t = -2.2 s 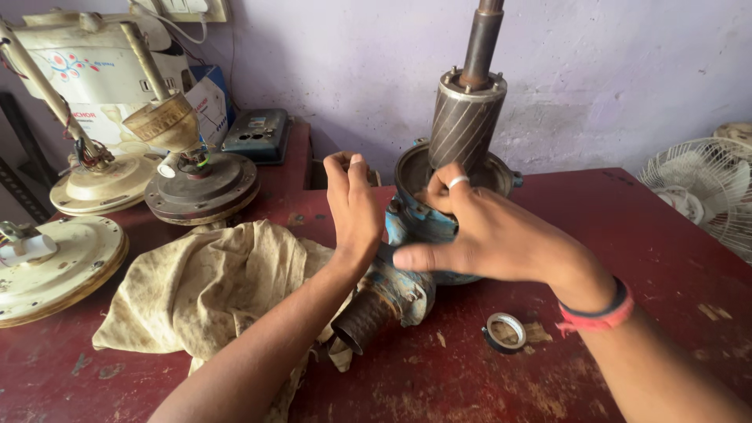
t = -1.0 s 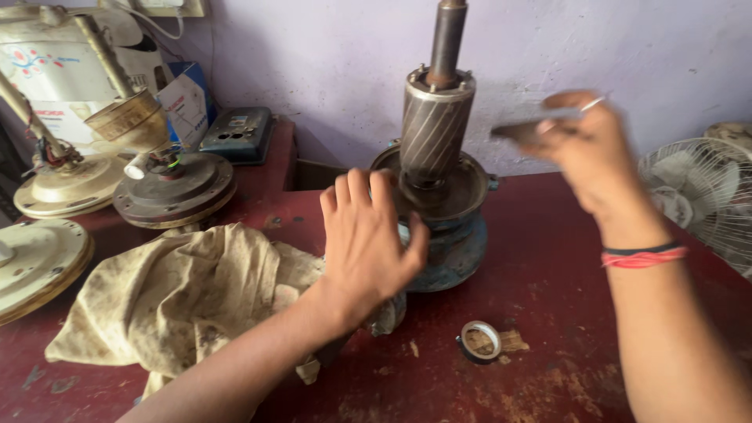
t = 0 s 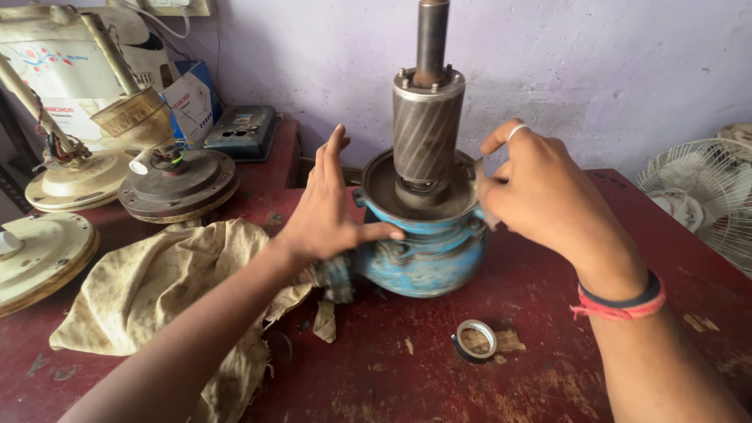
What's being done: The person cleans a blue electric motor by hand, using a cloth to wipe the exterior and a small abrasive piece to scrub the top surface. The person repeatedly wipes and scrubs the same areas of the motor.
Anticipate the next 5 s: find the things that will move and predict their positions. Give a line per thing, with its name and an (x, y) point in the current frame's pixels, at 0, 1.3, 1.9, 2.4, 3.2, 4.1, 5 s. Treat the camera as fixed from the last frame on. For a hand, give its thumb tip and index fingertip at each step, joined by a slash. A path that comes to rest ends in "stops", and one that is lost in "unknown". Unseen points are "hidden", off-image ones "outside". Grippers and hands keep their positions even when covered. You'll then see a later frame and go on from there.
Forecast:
blue electric motor with upright rotor: (421, 206) (417, 187) (411, 196) stops
small piece of sandpaper: (483, 194) hidden (367, 197) (385, 210) (391, 214) (377, 207) (371, 220)
left hand: (404, 240)/(337, 122) (348, 224)/(360, 180) (345, 208)/(357, 182) (347, 230)/(368, 198) (349, 226)/(365, 184) (343, 226)/(361, 198) (342, 216)/(352, 161)
right hand: (484, 182)/(491, 158) (358, 262)/(377, 207) (355, 270)/(382, 206) (370, 281)/(395, 207) (377, 278)/(392, 201) (375, 273)/(394, 205) (382, 277)/(380, 200)

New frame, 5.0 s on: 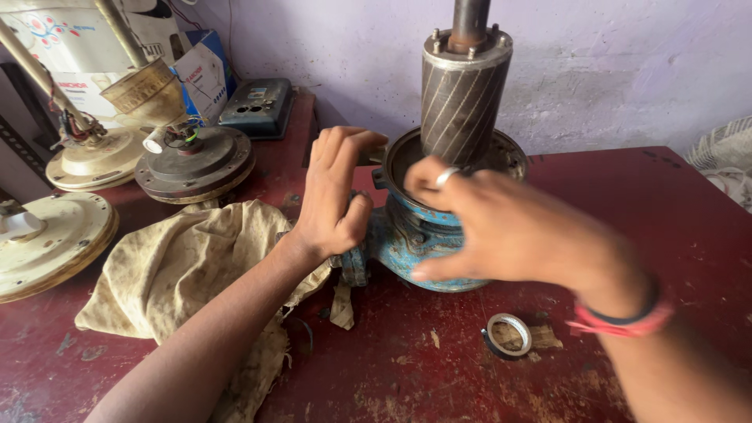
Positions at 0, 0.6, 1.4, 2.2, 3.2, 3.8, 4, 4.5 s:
small piece of sandpaper: (401, 208) (397, 218) (423, 201) hidden hidden hidden hidden hidden
left hand: (365, 202)/(377, 138) (372, 214)/(394, 173) (375, 206)/(393, 173) (371, 190)/(386, 165) (391, 167)/(383, 165) (387, 185)/(390, 181) (378, 188)/(388, 178) (332, 156)/(332, 136)
right hand: (412, 275)/(411, 185) (408, 247)/(393, 184) (380, 226)/(398, 186) (376, 255)/(401, 195) (390, 266)/(410, 187) (390, 270)/(407, 190) (402, 270)/(407, 184) (397, 292)/(421, 213)

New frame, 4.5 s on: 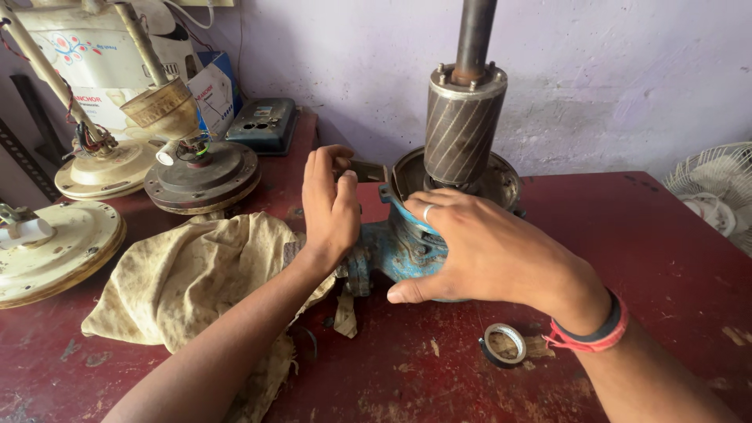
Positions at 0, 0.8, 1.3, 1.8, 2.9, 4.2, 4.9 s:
stained beige cloth: (197, 282) (197, 282) (197, 282) (197, 282) (225, 305) (299, 305) (281, 294)
left hand: (346, 175)/(346, 157) (342, 169)/(344, 158) (342, 171)/(342, 163) (339, 174)/(340, 161) (256, 235)/(266, 218) (420, 217)/(406, 229) (409, 208)/(412, 202)
right hand: (405, 298)/(425, 228) (355, 287)/(409, 209) (329, 269)/(395, 193) (393, 242)/(406, 207) (524, 240)/(528, 233) (516, 235)/(512, 236) (520, 235)/(513, 234)

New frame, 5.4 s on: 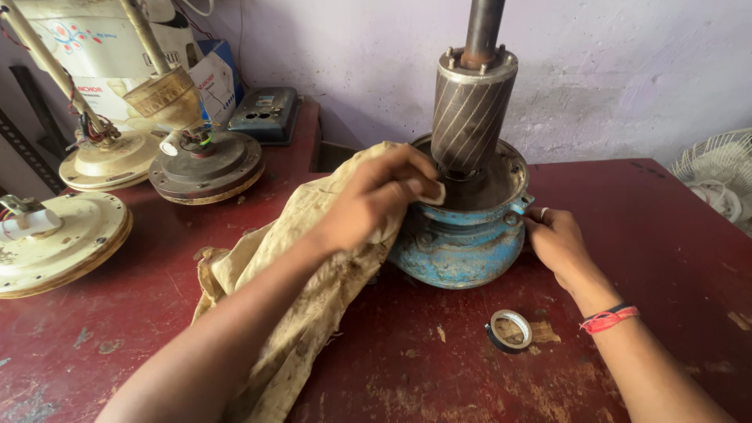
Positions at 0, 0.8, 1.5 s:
stained beige cloth: (308, 268) (299, 250) (296, 274)
left hand: (421, 188)/(434, 184) (461, 201)/(425, 176) (444, 172)/(421, 169)
right hand: (522, 216)/(512, 220) (534, 202)/(521, 195) (531, 202)/(519, 203)

